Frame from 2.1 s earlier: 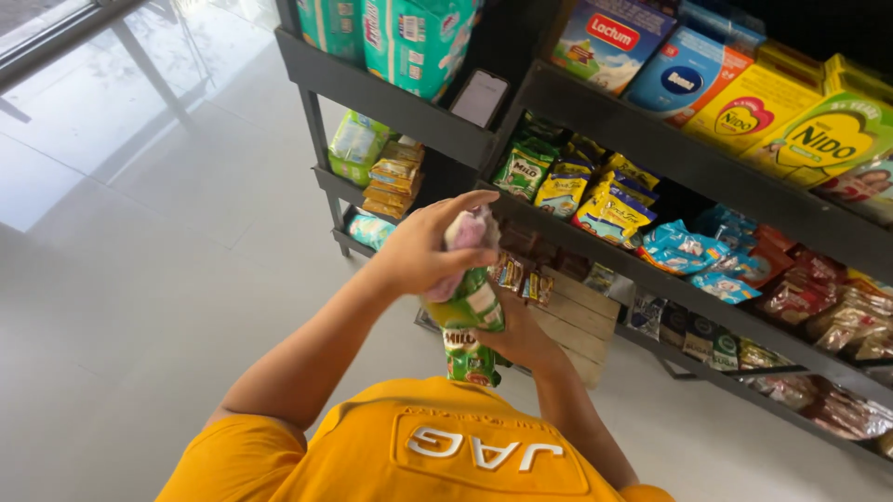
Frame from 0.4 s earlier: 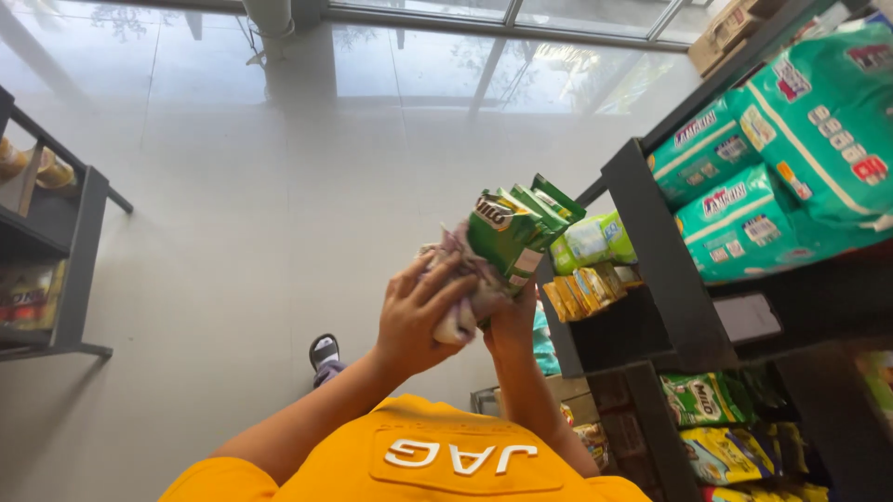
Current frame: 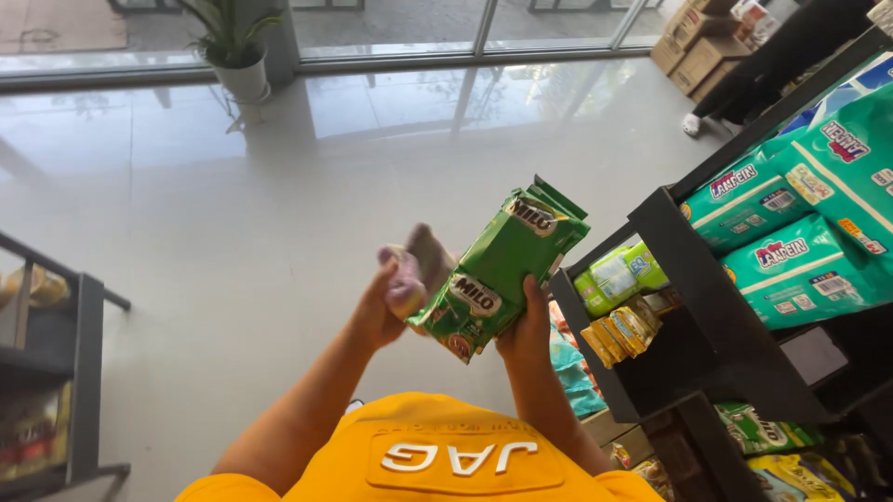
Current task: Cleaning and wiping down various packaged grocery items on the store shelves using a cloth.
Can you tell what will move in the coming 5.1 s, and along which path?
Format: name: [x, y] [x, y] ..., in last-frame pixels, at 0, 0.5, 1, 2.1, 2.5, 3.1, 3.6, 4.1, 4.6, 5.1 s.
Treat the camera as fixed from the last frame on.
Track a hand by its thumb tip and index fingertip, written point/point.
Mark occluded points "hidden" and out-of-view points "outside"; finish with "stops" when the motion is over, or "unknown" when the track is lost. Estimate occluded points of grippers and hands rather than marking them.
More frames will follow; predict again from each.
purple and white striped cloth: [413, 271] [433, 163] [506, 112] [389, 30] outside [456, 41] [461, 26] [465, 18] [463, 38] [408, 128]
bundle of green Milo sachets: [500, 272] [472, 163] [549, 101] [455, 113] [417, 155] [408, 96] [427, 103] [438, 100] [465, 133] [474, 161]
left hand: [408, 254]/[416, 265] [465, 203]/[462, 154] [492, 150]/[508, 138] [386, 63]/[404, 24] [455, 16]/[464, 21] [437, 60]/[464, 74] [459, 53]/[463, 56] [467, 46]/[471, 46] outside/[481, 20] [445, 89]/[506, 151]
right hand: [526, 278]/[529, 261] [477, 173]/[507, 156] [553, 130]/[513, 118] [479, 124]/[454, 113] [408, 159]/[429, 155] [424, 70]/[415, 64] [456, 104]/[435, 98] [417, 148]/[417, 126] [402, 166]/[440, 160] [410, 213]/[454, 193]

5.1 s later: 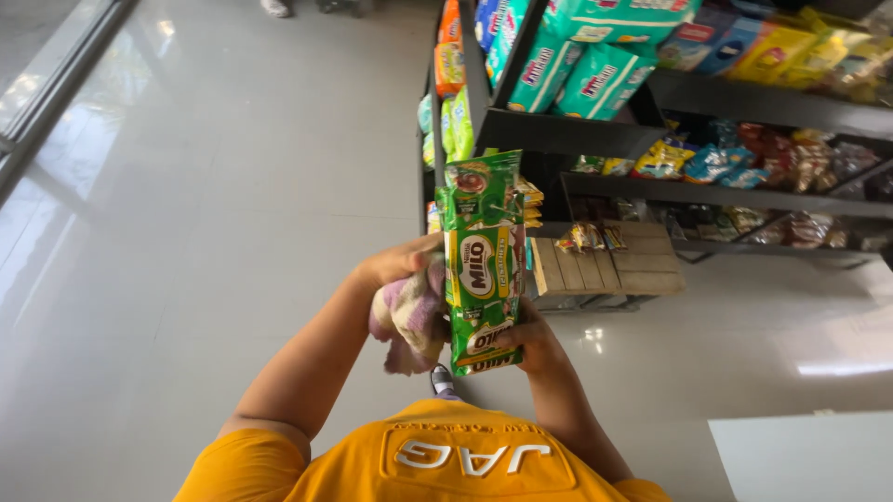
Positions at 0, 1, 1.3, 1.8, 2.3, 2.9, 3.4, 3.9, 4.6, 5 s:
purple and white striped cloth: [410, 318] [557, 334] [545, 339] [493, 340] [514, 341] [651, 356] [753, 316] [880, 232] outside outside
bundle of green Milo sachets: [486, 262] [632, 290] [613, 284] [544, 268] [571, 274] [726, 313] [791, 341] [860, 235] outside outside
left hand: [419, 259]/[475, 225] [618, 304]/[623, 281] [604, 306]/[610, 278] [540, 292]/[544, 265] [576, 298]/[562, 273] [719, 335]/[708, 330] [772, 269]/[773, 267] [892, 262]/outside outside outside
right hand: [498, 349]/[490, 295] [605, 359]/[611, 319] [595, 343]/[598, 307] [543, 322]/[546, 294] [559, 329]/[560, 304] [696, 381]/[701, 342] [768, 366]/[754, 356] [833, 264]/[853, 245] outside outside

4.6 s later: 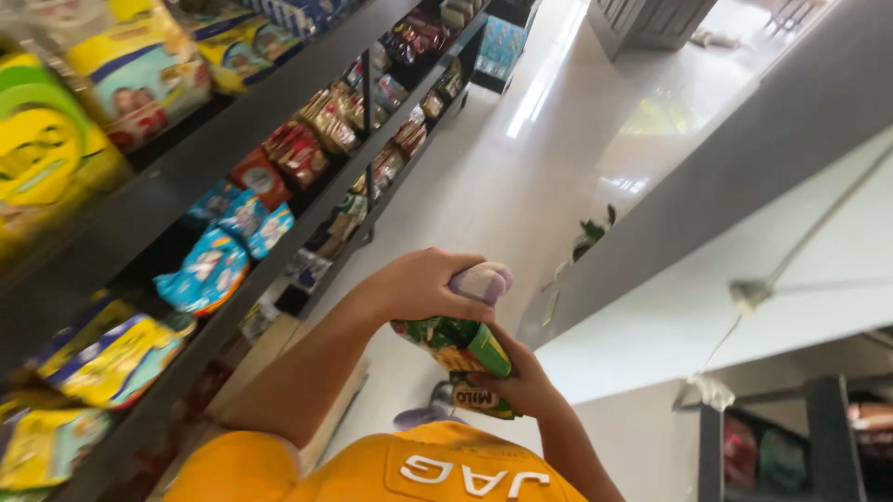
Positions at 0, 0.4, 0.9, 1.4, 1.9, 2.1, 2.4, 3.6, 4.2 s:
purple and white striped cloth: [481, 283] [487, 126] [550, 41] outside outside outside outside outside [591, 7]
bundle of green Milo sachets: [458, 353] [507, 198] [537, 42] outside outside outside outside outside hidden
left hand: [486, 318]/[492, 279] [496, 120]/[492, 126] [561, 72]/[572, 45] outside outside outside outside outside [599, 2]/[601, 15]
right hand: [476, 382]/[478, 321] [515, 234]/[516, 185] [547, 84]/[553, 78] [580, 5]/[582, 2] outside outside outside outside [580, 2]/outside

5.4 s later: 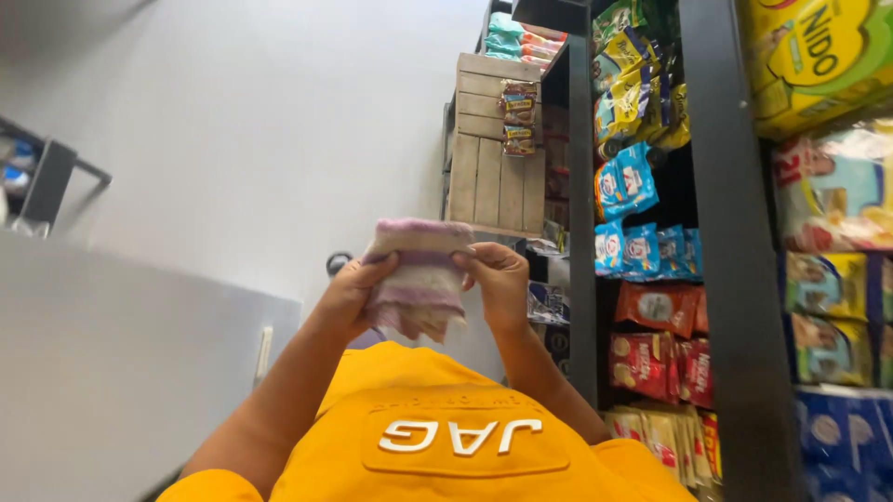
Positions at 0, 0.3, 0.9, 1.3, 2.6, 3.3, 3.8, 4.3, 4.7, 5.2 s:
purple and white striped cloth: [419, 276] [345, 19] [457, 24] [468, 48] outside outside outside outside outside outside
strip of brown Energen sachets: [518, 119] [518, 119] [518, 119] [524, 114] outside outside outside outside outside outside
left hand: [394, 257]/[399, 259] [331, 18]/[334, 20] [451, 20]/[448, 18] [457, 38]/[460, 43] outside outside outside outside outside outside
right hand: [456, 258]/[466, 252] [463, 162]/[474, 156] [492, 136]/[523, 131] [500, 120]/[540, 118] outside outside outside outside outside outside

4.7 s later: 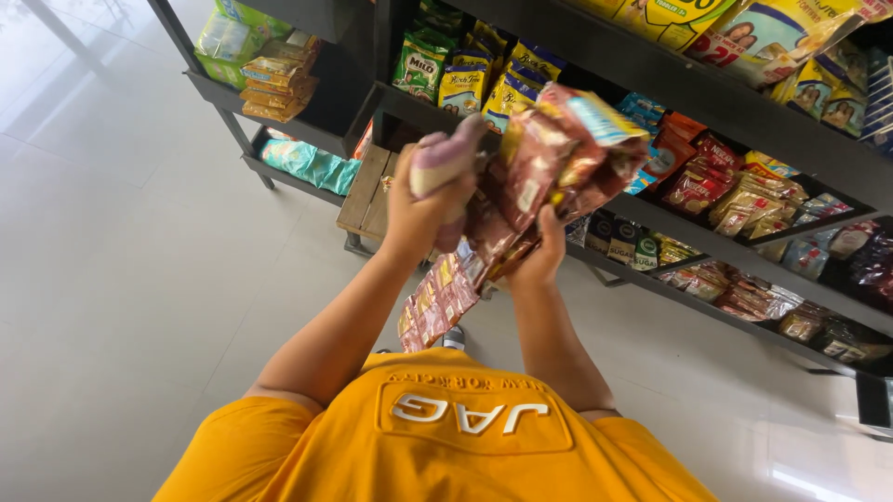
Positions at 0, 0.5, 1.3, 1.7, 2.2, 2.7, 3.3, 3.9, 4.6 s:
purple and white striped cloth: [445, 167] [342, 237] [30, 214] outside outside outside outside outside outside
strip of brown Energen sachets: [527, 195] [395, 188] [80, 165] outside outside outside outside outside outside
left hand: [480, 184]/[458, 149] [403, 217]/[319, 115] outside outside outside outside outside outside outside
right hand: [543, 211]/[532, 173] [405, 226]/[405, 187] [226, 241]/[236, 213] [226, 220]/[217, 186] [108, 67]/[87, 57] outside outside outside outside

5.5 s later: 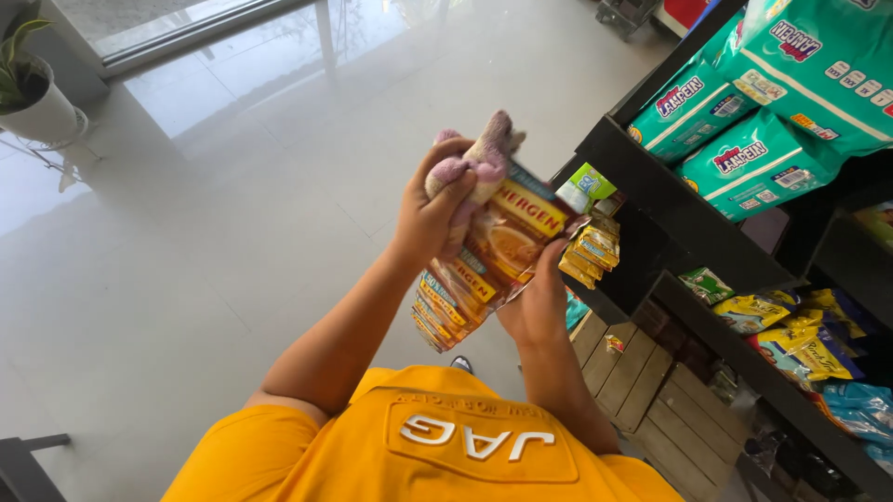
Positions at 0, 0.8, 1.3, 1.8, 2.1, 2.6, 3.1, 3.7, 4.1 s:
purple and white striped cloth: [474, 167] [298, 195] [297, 139] [333, 52] [356, 24] outside outside outside outside
strip of brown Energen sachets: [488, 258] [363, 268] [349, 195] [373, 73] [412, 30] outside outside outside [460, 1]
left hand: [474, 179]/[471, 145] [338, 211]/[284, 162] [340, 163]/[297, 121] [371, 68]/[333, 40] [383, 50]/[371, 25] outside outside outside outside
right hand: [568, 246]/[527, 213] [432, 231]/[382, 214] [394, 165]/[338, 162] [412, 52]/[358, 57] [467, 3]/[422, 1] outside/[439, 4] outside outside [515, 30]/[499, 8]

